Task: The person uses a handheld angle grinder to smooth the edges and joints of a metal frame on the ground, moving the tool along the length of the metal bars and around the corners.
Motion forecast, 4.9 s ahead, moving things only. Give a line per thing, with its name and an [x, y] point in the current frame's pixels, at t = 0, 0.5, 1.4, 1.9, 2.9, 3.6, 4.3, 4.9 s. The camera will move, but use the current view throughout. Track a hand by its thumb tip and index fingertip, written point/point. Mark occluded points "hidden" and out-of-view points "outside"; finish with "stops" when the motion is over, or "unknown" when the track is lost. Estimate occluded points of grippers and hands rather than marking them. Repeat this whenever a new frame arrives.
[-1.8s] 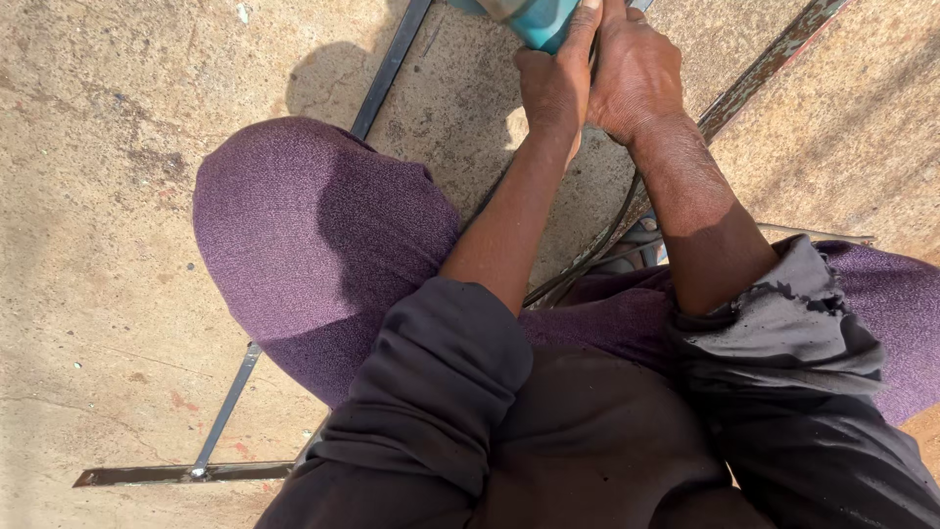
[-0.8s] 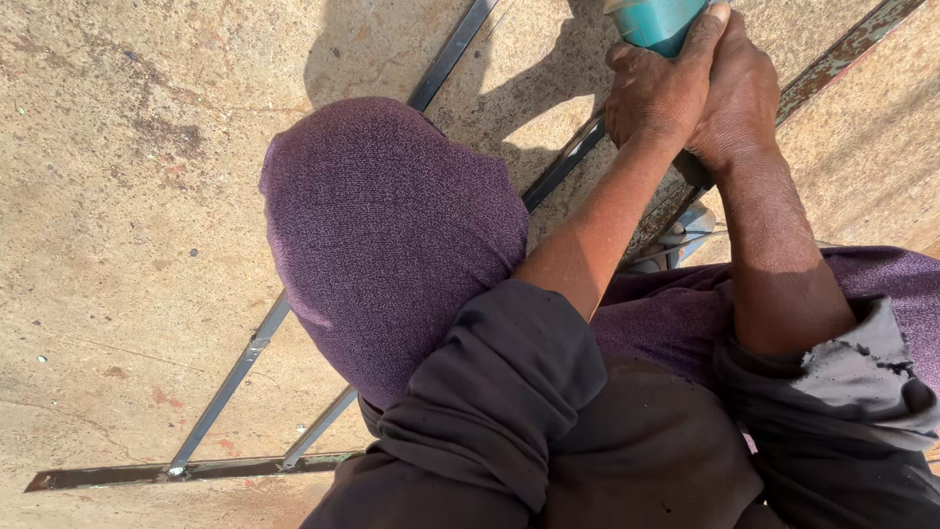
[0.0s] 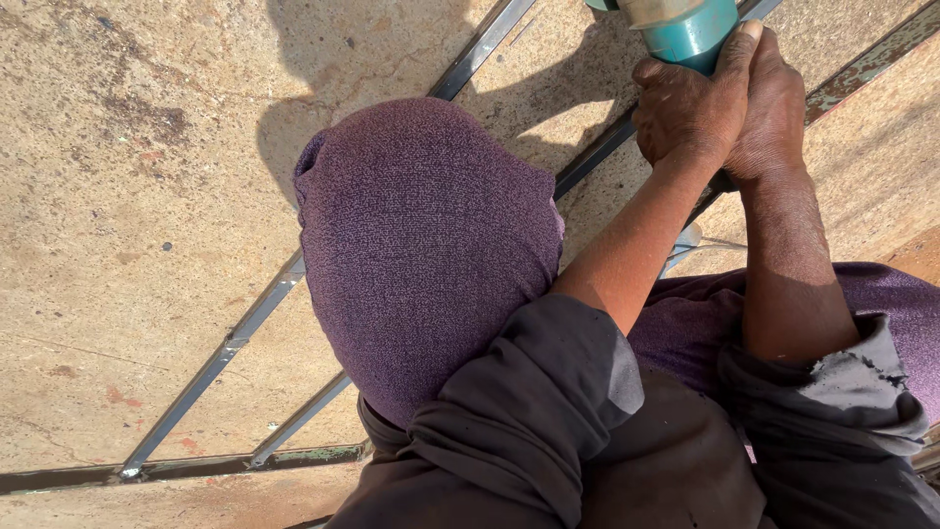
teal angle grinder: [692, 34] [692, 31] [682, 25] [691, 28] [688, 48] [703, 51] [699, 29] [781, 96]
left hand: [756, 36]/[659, 69] [759, 37]/[662, 65] [751, 23]/[648, 60] [762, 27]/[656, 62] [756, 41]/[656, 64] [770, 51]/[671, 79] [763, 29]/[665, 59] [850, 107]/[726, 100]
right hand: [691, 65]/[731, 46] [706, 62]/[735, 50] [678, 72]/[734, 42] [698, 66]/[739, 47] [684, 91]/[735, 70] [711, 86]/[755, 71] [702, 69]/[750, 42] [764, 139]/[823, 130]

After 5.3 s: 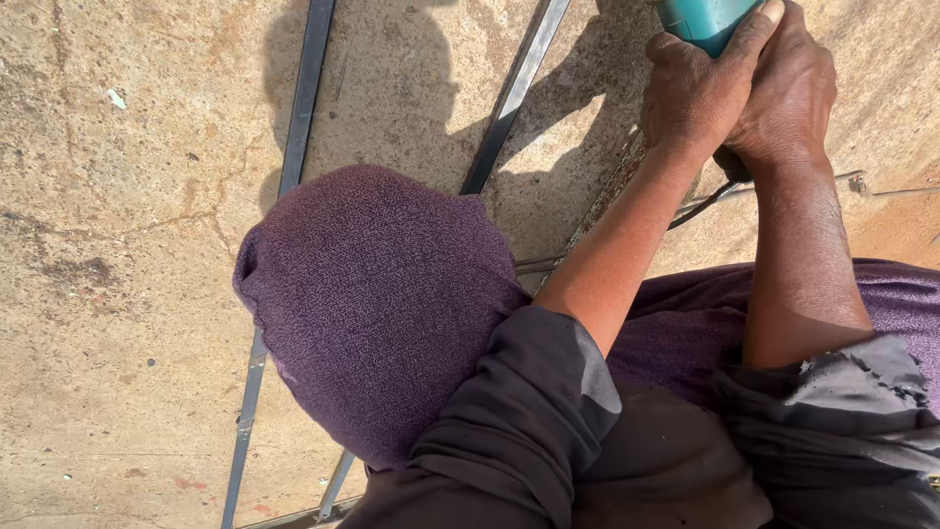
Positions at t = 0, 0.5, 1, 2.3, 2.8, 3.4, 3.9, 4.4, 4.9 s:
teal angle grinder: [705, 19] [707, 4] outside outside [891, 48] outside outside outside outside
welded metal bar frame: [496, 135] [496, 135] [496, 135] [496, 135] [496, 135] [491, 93] outside outside outside
left hand: [759, 23]/[669, 48] [767, 6]/[663, 46] outside/[663, 36] outside/[681, 30] outside outside outside outside outside
right hand: [695, 67]/[757, 27] [686, 51]/[755, 12] [688, 44]/outside [722, 41]/[784, 5] [820, 116]/[855, 76] outside outside outside outside

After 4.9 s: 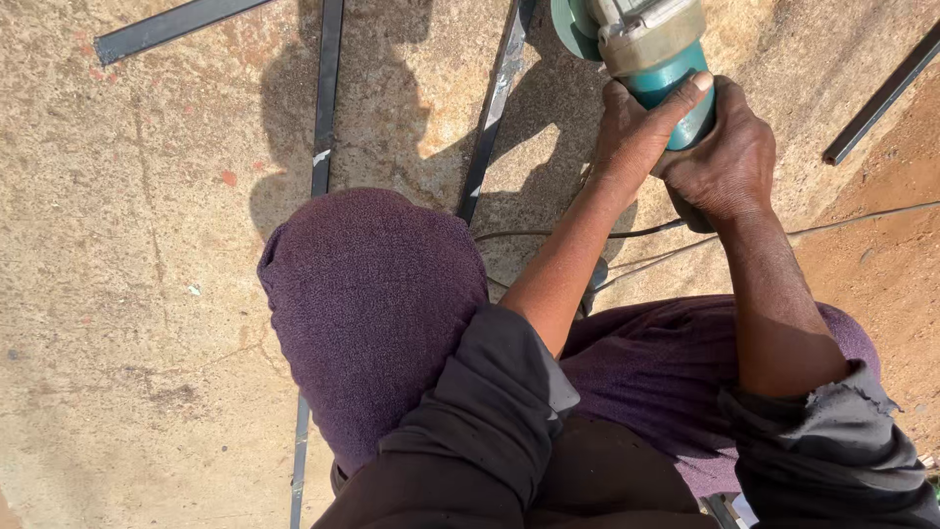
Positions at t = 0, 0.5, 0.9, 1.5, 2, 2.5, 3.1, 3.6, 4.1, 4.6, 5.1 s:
teal angle grinder: [665, 78] [643, 25] [635, 34] [636, 33] [634, 30] [638, 31] [646, 27] [489, 88] [448, 78] [444, 79] [453, 71]
left hand: [708, 79]/[662, 63] [692, 28]/[618, 30] [681, 33]/[609, 42] [677, 40]/[613, 41] [676, 41]/[620, 34] [680, 41]/[612, 35] [687, 45]/[615, 39] [519, 79]/[473, 85] [471, 73]/[423, 78] [467, 69]/[430, 69] [479, 55]/[433, 80]
right hand: [653, 136]/[709, 79] [622, 76]/[674, 43] [610, 78]/[666, 37] [611, 76]/[668, 24] [607, 75]/[664, 24] [608, 80]/[669, 22] [618, 81]/[672, 51] [508, 127]/[526, 60] [471, 123]/[483, 45] [464, 120]/[473, 46] [476, 118]/[485, 36]

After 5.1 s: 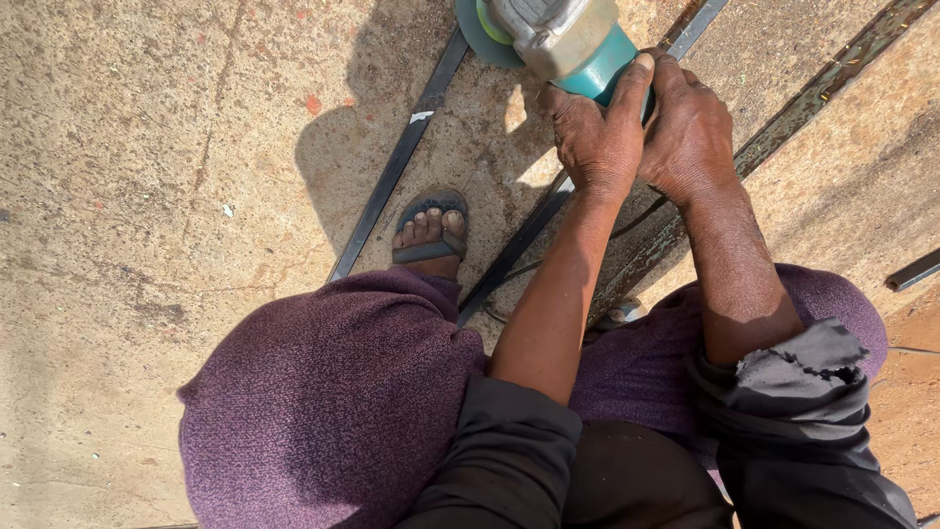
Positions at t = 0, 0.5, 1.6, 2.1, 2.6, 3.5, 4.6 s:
teal angle grinder: [599, 71] [623, 67] [657, 67] [932, 117] outside outside outside
welded metal bar frame: [521, 238] [521, 238] [521, 238] [521, 238] [558, 179] hidden [603, 115]
left hand: [645, 64]/[567, 73] [676, 69]/[598, 69] [713, 71]/[624, 79] outside outside unknown
right hand: [602, 127]/[649, 46] [623, 121]/[670, 51] [651, 124]/[708, 57] [824, 174]/[899, 123] outside outside outside

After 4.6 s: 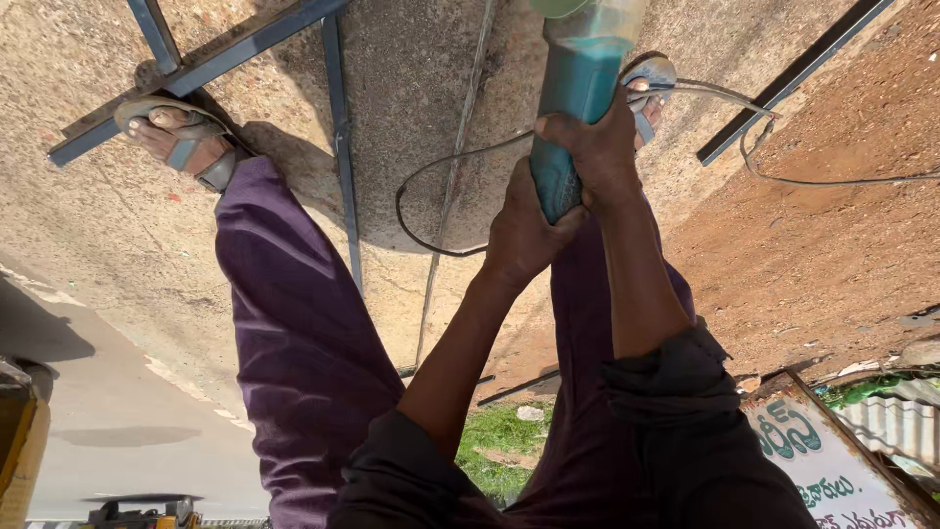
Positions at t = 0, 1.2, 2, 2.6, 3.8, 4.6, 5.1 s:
teal angle grinder: [580, 81] [566, 30] [557, 44] [559, 30] [555, 46] [559, 46] [562, 38]
left hand: [585, 213]/[531, 156] [575, 168]/[519, 122] [572, 175]/[513, 125] [568, 171]/[515, 125] [565, 176]/[511, 130] [568, 174]/[519, 128] [572, 166]/[523, 122]
right hand: [543, 121]/[574, 80] [522, 70]/[565, 31] [513, 86]/[555, 50] [514, 84]/[562, 46] [515, 95]/[556, 59] [516, 91]/[568, 53] [516, 81]/[562, 44]

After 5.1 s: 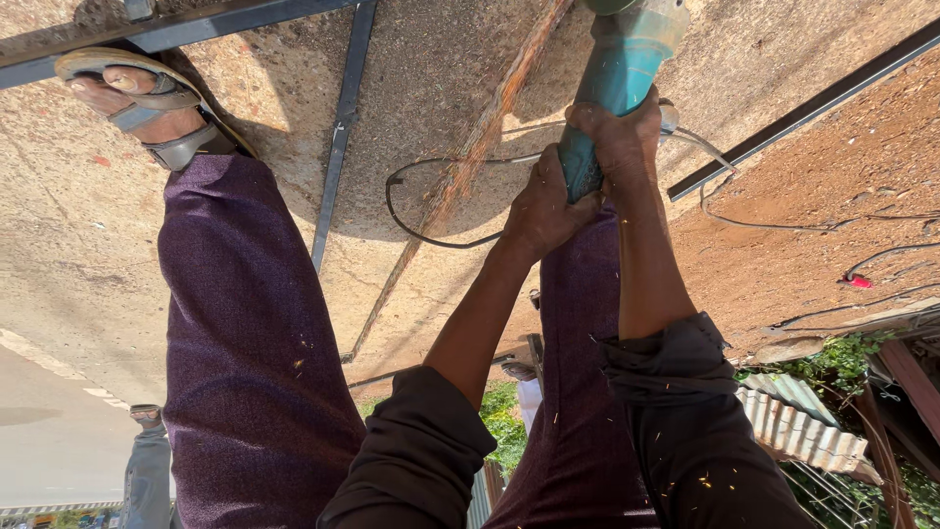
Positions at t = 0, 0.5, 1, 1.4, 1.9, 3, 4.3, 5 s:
teal angle grinder: [618, 76] [619, 157] [699, 247] [709, 238] [896, 245] hidden hidden hidden
welded metal bar frame: [342, 128] [342, 128] [349, 77] [381, 30] outside outside stops
left hand: [602, 202]/[554, 145] [588, 270]/[544, 198] outside outside outside unknown
right hand: [570, 110]/[615, 81] [579, 183]/[616, 149] [657, 273]/[665, 236] [672, 267]/[656, 238] [871, 266]/[843, 224] unknown

